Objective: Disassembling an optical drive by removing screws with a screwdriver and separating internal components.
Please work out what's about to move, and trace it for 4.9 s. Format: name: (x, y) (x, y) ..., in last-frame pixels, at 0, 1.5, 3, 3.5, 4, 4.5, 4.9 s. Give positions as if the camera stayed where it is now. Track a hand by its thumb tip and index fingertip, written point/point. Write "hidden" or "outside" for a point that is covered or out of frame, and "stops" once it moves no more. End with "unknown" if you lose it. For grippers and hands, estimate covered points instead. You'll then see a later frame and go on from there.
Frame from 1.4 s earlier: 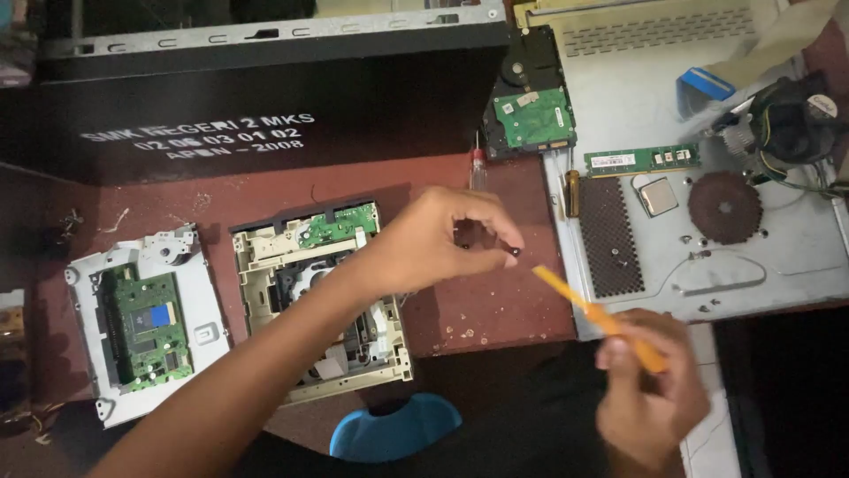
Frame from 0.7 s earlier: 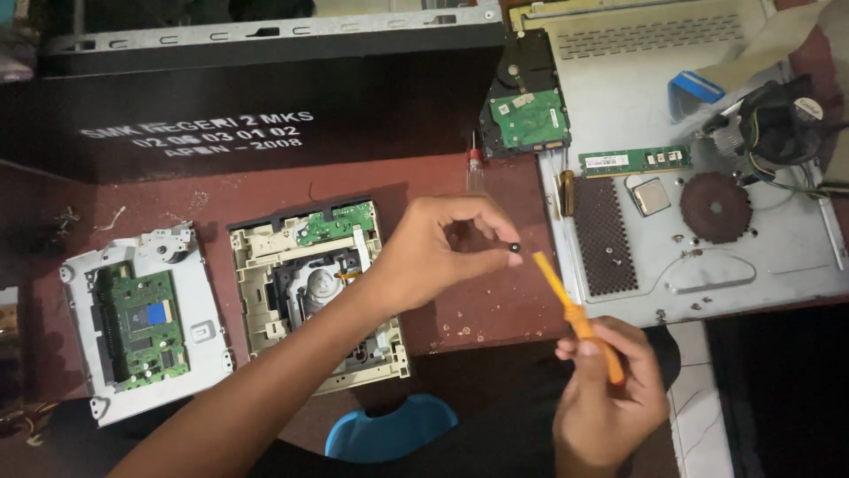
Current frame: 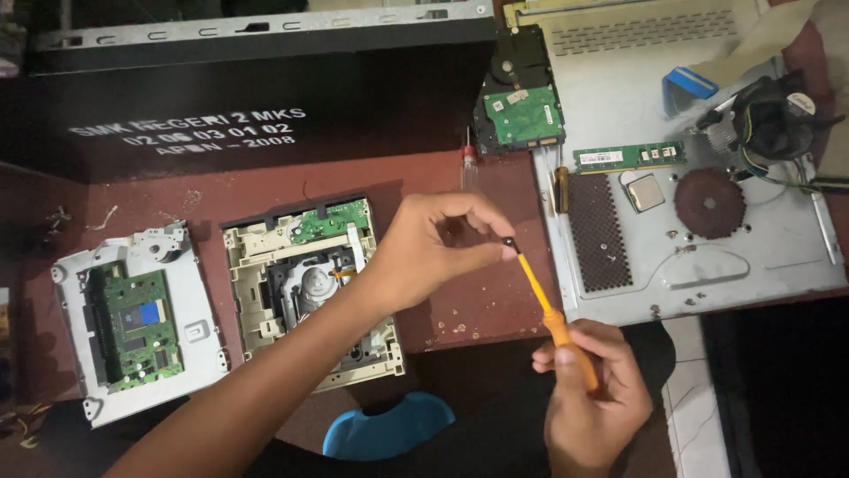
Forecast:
orange screwdriver with red cap: (554, 323) (589, 328) (506, 294) (512, 283) (496, 254) (469, 260) (469, 260)
small black screw: (508, 242) hidden (475, 238) stops
laser pickup with white ribbon cable: hidden hidden (191, 427) (176, 363) (156, 383) (310, 436) (385, 414)
thin metal guide rod: hidden hidden (333, 394) (300, 329) (279, 344) (395, 409) (474, 333)
left hand: (517, 253)/(512, 240) (461, 248)/(480, 241) (328, 426)/(320, 392) (311, 367)/(292, 320) (285, 381)/(273, 347) (375, 427)/(387, 400) (440, 386)/(428, 390)
right hand: (566, 346)/(570, 337) (598, 349)/(603, 342) (529, 308)/(536, 310) (511, 316)/(514, 300) (489, 304)/(486, 261) (412, 378)/(411, 383) (488, 293)/(481, 310)

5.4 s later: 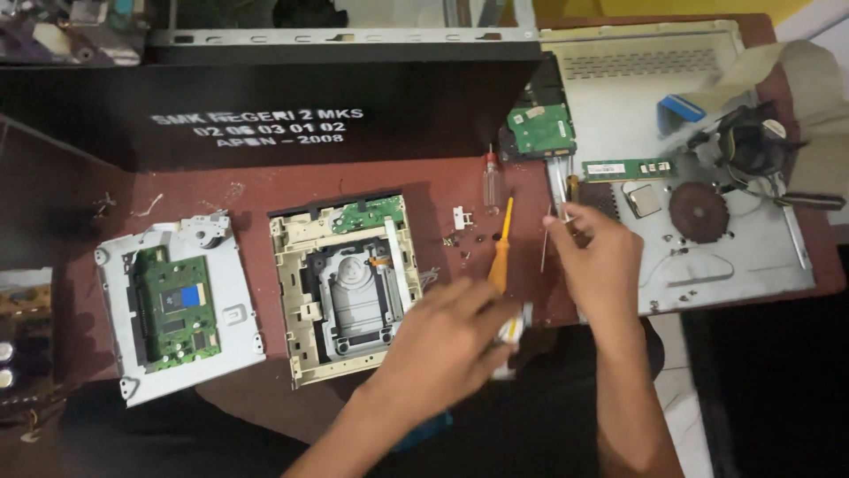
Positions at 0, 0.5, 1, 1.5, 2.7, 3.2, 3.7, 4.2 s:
orange screwdriver with red cap: (503, 247) (503, 247) (516, 255) (634, 290) (636, 321) (630, 329) (651, 324) (662, 345)
laser pickup with white ribbon cable: (512, 331) (532, 204) (453, 228) (543, 256) (528, 197) stops
thin metal guide rod: (545, 242) (548, 224) stops
hard drive with green circuit board: (537, 116) (537, 116) (537, 116) (537, 116) (571, 117) (634, 90) (617, 82) (617, 82)
long screwdriver with clear and red handle: (491, 162) (491, 162) (491, 162) (491, 162) (491, 162) (491, 162) (486, 139) (440, 179)
left hand: (508, 348)/(516, 313) (543, 222)/(535, 198) (458, 243)/(447, 217) (533, 256)/(529, 237) (557, 167)/(591, 50) (630, 144)/(673, 44) (466, 190)/(478, 194) (398, 235)/(415, 212)
right hand: (549, 218)/(559, 206) (562, 373)/(557, 362) (510, 286)/(528, 246) (621, 317)/(648, 298) (621, 353)/(643, 340) (614, 362)/(637, 348) (629, 358)/(643, 332) (641, 373)/(646, 346)

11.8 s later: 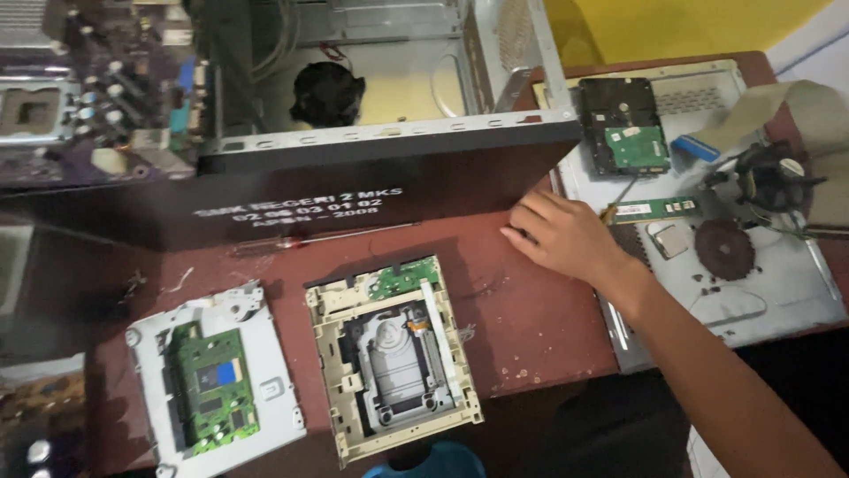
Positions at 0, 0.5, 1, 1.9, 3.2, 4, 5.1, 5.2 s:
orange screwdriver with red cap: hidden hidden hidden (470, 380) (436, 410) (456, 389) (444, 399) (441, 402)
right hand: (505, 233)/(521, 228) (488, 461)/(481, 417) unknown

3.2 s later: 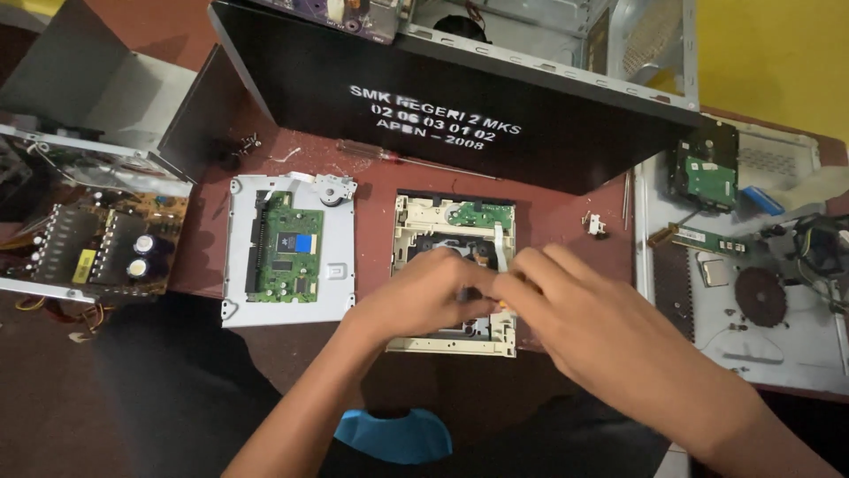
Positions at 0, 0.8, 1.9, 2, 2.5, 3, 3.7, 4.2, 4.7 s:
orange screwdriver with red cap: (503, 304) (526, 293) (513, 297) (515, 294) (536, 299) (626, 324) (700, 382) (660, 319) (554, 254)
left hand: (490, 309)/(495, 307) (498, 311)/(486, 309) (496, 308)/(492, 304) (494, 307)/(489, 302) (471, 316)/(482, 297) (523, 308)/(520, 305) (574, 238)/(576, 248) (526, 209)/(533, 207) (519, 262)/(532, 257)
right hand: (543, 328)/(507, 302) (511, 302)/(543, 290) (530, 313)/(499, 278) (514, 318)/(500, 266) (541, 316)/(546, 290) (650, 342)/(662, 322) (725, 397)/(734, 399) (675, 338)/(712, 328) (544, 257)/(573, 227)

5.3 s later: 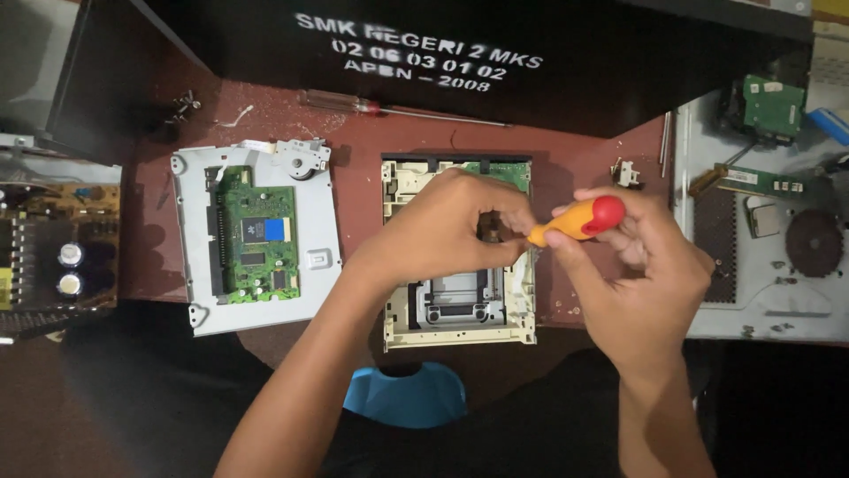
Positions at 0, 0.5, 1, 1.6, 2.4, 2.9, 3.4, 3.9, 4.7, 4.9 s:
orange screwdriver with red cap: (565, 226) (559, 226) (564, 225) (561, 223) (549, 237) (554, 233) (546, 235) (547, 236) (551, 247) (563, 234)
left hand: (520, 246)/(529, 251) (510, 248)/(523, 255) (511, 248)/(521, 254) (507, 246)/(518, 254) (517, 256)/(536, 257) (536, 251)/(534, 248) (535, 257)/(518, 250) (541, 263)/(529, 248) (532, 263)/(560, 258) (547, 265)/(541, 248)
right hand: (546, 230)/(584, 196) (528, 232)/(577, 204) (534, 229)/(582, 201) (531, 230)/(579, 201) (551, 260)/(530, 242) (555, 254)/(558, 225) (515, 245)/(558, 225) (509, 246)/(552, 204) (567, 261)/(544, 239) (518, 259)/(569, 216)

